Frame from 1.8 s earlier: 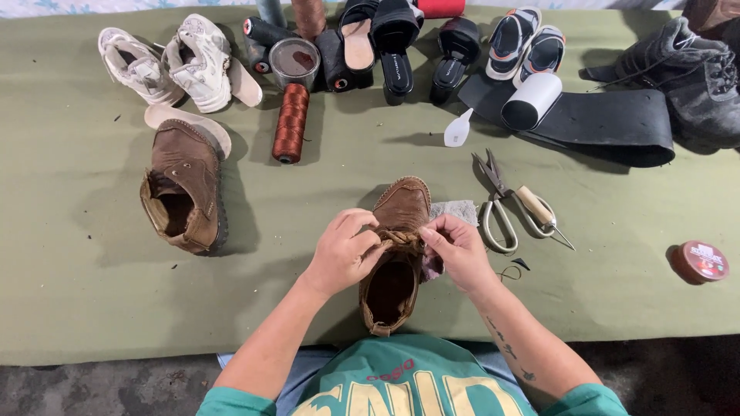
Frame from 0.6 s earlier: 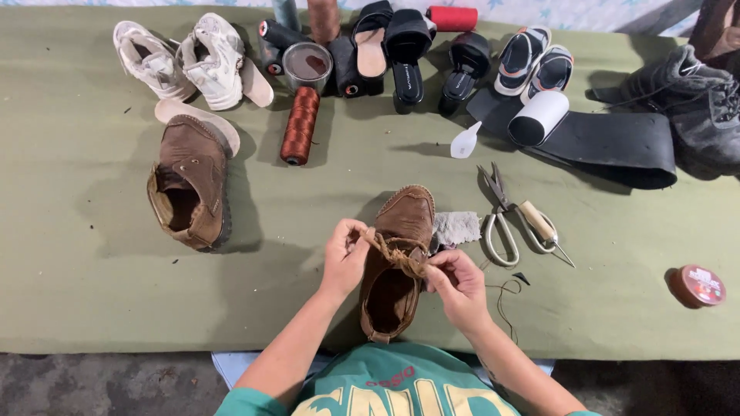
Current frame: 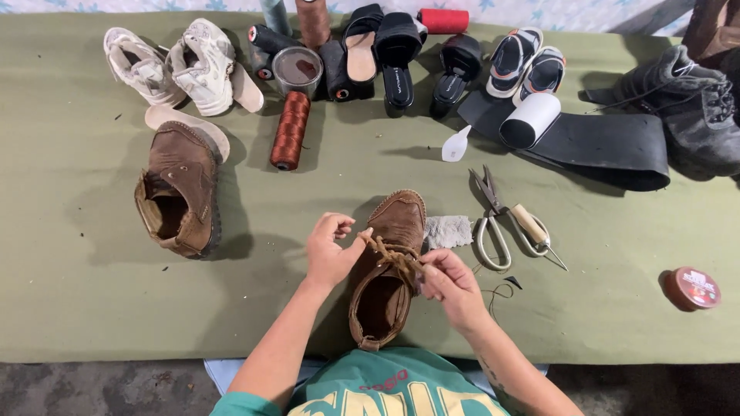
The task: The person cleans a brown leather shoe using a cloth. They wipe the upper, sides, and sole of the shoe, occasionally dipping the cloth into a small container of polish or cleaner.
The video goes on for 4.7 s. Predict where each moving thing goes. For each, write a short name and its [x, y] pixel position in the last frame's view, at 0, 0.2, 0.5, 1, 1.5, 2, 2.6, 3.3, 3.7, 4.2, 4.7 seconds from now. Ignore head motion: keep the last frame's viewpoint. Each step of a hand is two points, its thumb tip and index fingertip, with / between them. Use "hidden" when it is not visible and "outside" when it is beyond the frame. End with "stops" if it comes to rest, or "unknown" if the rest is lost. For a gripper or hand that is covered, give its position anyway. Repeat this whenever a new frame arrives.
purple and grey cloth: [445, 235] [445, 235] [445, 235] [445, 235] [445, 235] [445, 253] [438, 258] [468, 250] stops
round red polish tin lid: [696, 285] [696, 285] [696, 285] [696, 285] [696, 285] [696, 285] [696, 285] [696, 285] [697, 281] [681, 264] [624, 261]
left hand: [369, 231]/[351, 224] [363, 236]/[352, 229] [356, 242]/[338, 234] [360, 268]/[354, 252] [387, 240]/[386, 221] [397, 251]/[394, 222] [356, 259]/[363, 236] [357, 253]/[364, 237] [352, 249]/[355, 238] [355, 249]/[355, 236] [359, 251]/[362, 238]
right hand: [430, 269]/[421, 260] [438, 267]/[432, 257] [445, 265]/[443, 255] [438, 269]/[439, 252] [442, 285]/[440, 275] [435, 291]/[433, 284] [443, 279]/[448, 273] [547, 253]/[563, 240] [651, 268]/[717, 281] [643, 255]/[694, 255] [485, 256]/[510, 236]

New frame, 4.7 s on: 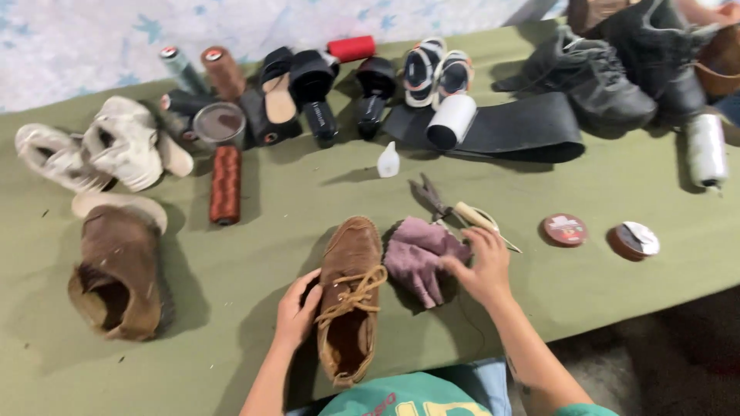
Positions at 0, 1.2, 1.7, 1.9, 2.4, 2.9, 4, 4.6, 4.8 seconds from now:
brown leather shoe with laces: [349, 299] [291, 343] stops
purple and grey cloth: [422, 259] [366, 338] [370, 337] [367, 329] [399, 318] [413, 291] [364, 285] [409, 301] [416, 307]
loose piece of brown thread: [460, 300] [460, 300] [410, 274] hidden hidden hidden [452, 309] hidden hidden
left hand: [319, 286]/[322, 272] [367, 297]/[364, 307] [359, 317]/[356, 306] [350, 308]/[358, 303] [362, 304]/[365, 300] [350, 280]/[361, 259] [316, 254]/[311, 305] [368, 297]/[344, 236] [387, 304]/[391, 268]
right hand: [443, 258]/[462, 232] [392, 347]/[372, 332] [404, 297]/[402, 290] [396, 312]/[394, 281] [414, 336]/[393, 315] [432, 291]/[423, 280] [447, 318]/[459, 257] [420, 288]/[411, 278] [412, 302]/[407, 272]

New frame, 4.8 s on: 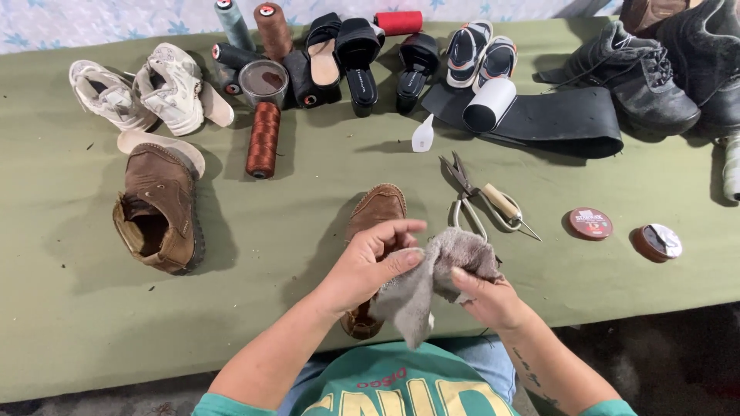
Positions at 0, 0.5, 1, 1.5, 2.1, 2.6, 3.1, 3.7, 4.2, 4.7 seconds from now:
purple and grey cloth: [437, 275] [439, 261] [430, 278] [431, 296] [421, 271] [441, 306] [443, 306] [451, 268] [446, 252] [634, 268]
left hand: [420, 257]/[425, 227] [401, 244]/[405, 238] [433, 271]/[437, 250] [439, 280]/[442, 264] [412, 243]/[420, 253] [417, 253]/[425, 252] [421, 256]/[431, 254] [414, 274]/[426, 243] [431, 258]/[436, 230] [401, 295]/[406, 282]
right hand: [436, 268]/[431, 242] [470, 269]/[471, 274] [446, 277]/[435, 265] [431, 283]/[428, 289] [457, 274]/[428, 253] [448, 285]/[439, 293] [442, 305]/[455, 314] [447, 267]/[441, 235] [434, 270]/[435, 272] [673, 233]/[667, 236]

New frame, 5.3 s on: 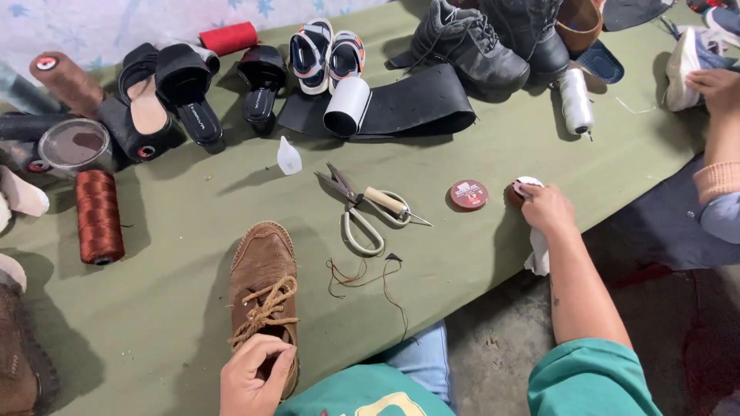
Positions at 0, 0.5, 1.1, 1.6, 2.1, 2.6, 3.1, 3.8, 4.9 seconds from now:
brown leather shoe with laces: [264, 303] [264, 303] [264, 303] [236, 321] [234, 323] [227, 358] [238, 357] [243, 347] [231, 360]
purple and grey cloth: [538, 237] [532, 232] [526, 227] [427, 278] [362, 327] [273, 325] [266, 320] [253, 319] [258, 329]
left hand: [290, 348]/[292, 357] [291, 349]/[293, 351] [289, 347]/[291, 352] [232, 345]/[246, 336] [245, 330]/[239, 307] [237, 376]/[238, 348] [249, 374]/[256, 349] [255, 363]/[262, 342] [216, 343]/[241, 338]
right hand: [532, 196]/[521, 185] [518, 199]/[514, 196] [535, 185]/[533, 186] [416, 209]/[398, 220] [327, 268]/[310, 271] [247, 311]/[231, 303] [243, 313]/[228, 305] [252, 308]/[232, 305] [258, 352]/[251, 345]

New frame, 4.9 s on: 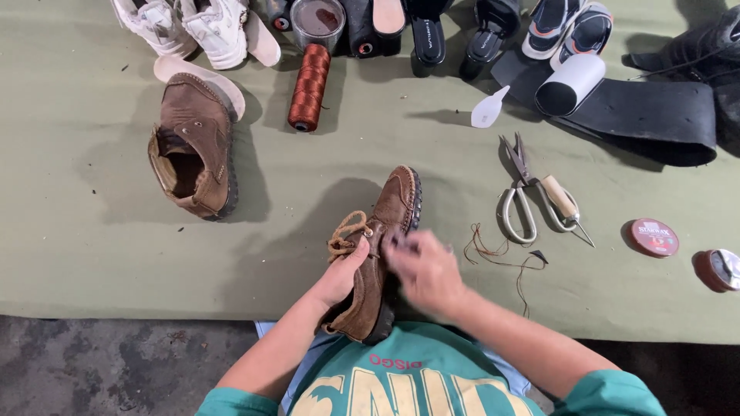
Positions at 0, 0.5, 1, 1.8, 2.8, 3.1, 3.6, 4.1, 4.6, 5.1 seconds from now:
purple and grey cloth: [399, 243] [398, 284] [394, 270] [388, 275] [392, 285] [433, 287] [409, 206] [401, 243] [391, 221] [393, 210]
left hand: [383, 234]/[382, 242] [355, 232]/[378, 247] [353, 235]/[383, 238] [346, 235]/[359, 236] [375, 235]/[380, 236] [368, 236]/[373, 237] [377, 242]/[380, 231] [375, 241]/[385, 236] [367, 237]/[386, 239] [360, 242]/[385, 240]
right hand: [392, 261]/[386, 253] [375, 314]/[362, 301] [380, 300]/[364, 280] [383, 275]/[381, 276] [388, 286]/[388, 289] [431, 247]/[426, 251] [403, 202]/[408, 199] [401, 243]/[400, 247] [399, 227]/[399, 232] [399, 215]/[400, 218]

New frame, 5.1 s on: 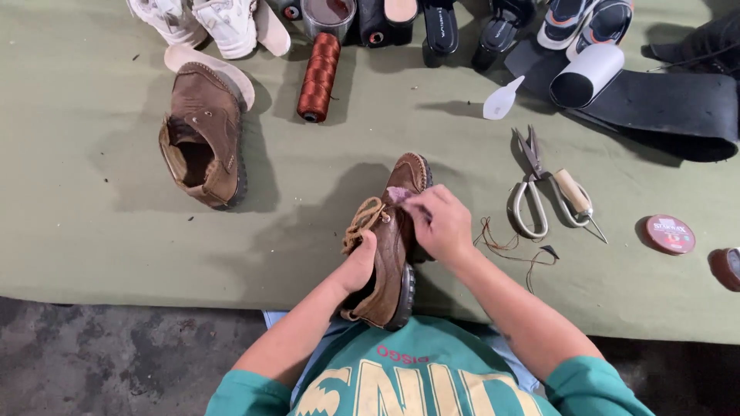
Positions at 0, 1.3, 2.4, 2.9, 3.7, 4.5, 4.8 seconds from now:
brown leather shoe with laces: [387, 243] [387, 239] [378, 236] [372, 238] [372, 238] [391, 239] [391, 239]
purple and grey cloth: [401, 199] [413, 228] [435, 269] [422, 275] [407, 323] [402, 217] [388, 299]
left hand: [368, 230]/[392, 229] [381, 227]/[398, 224] [358, 224]/[389, 238] [357, 230]/[382, 221] [352, 220]/[390, 230] [387, 219]/[411, 218] [381, 229]/[391, 221]
right hand: [407, 204]/[409, 207] [410, 239]/[405, 235] [409, 276]/[400, 255] [399, 280]/[386, 267] [385, 342]/[366, 331] [410, 240]/[394, 218] [402, 306]/[382, 297]

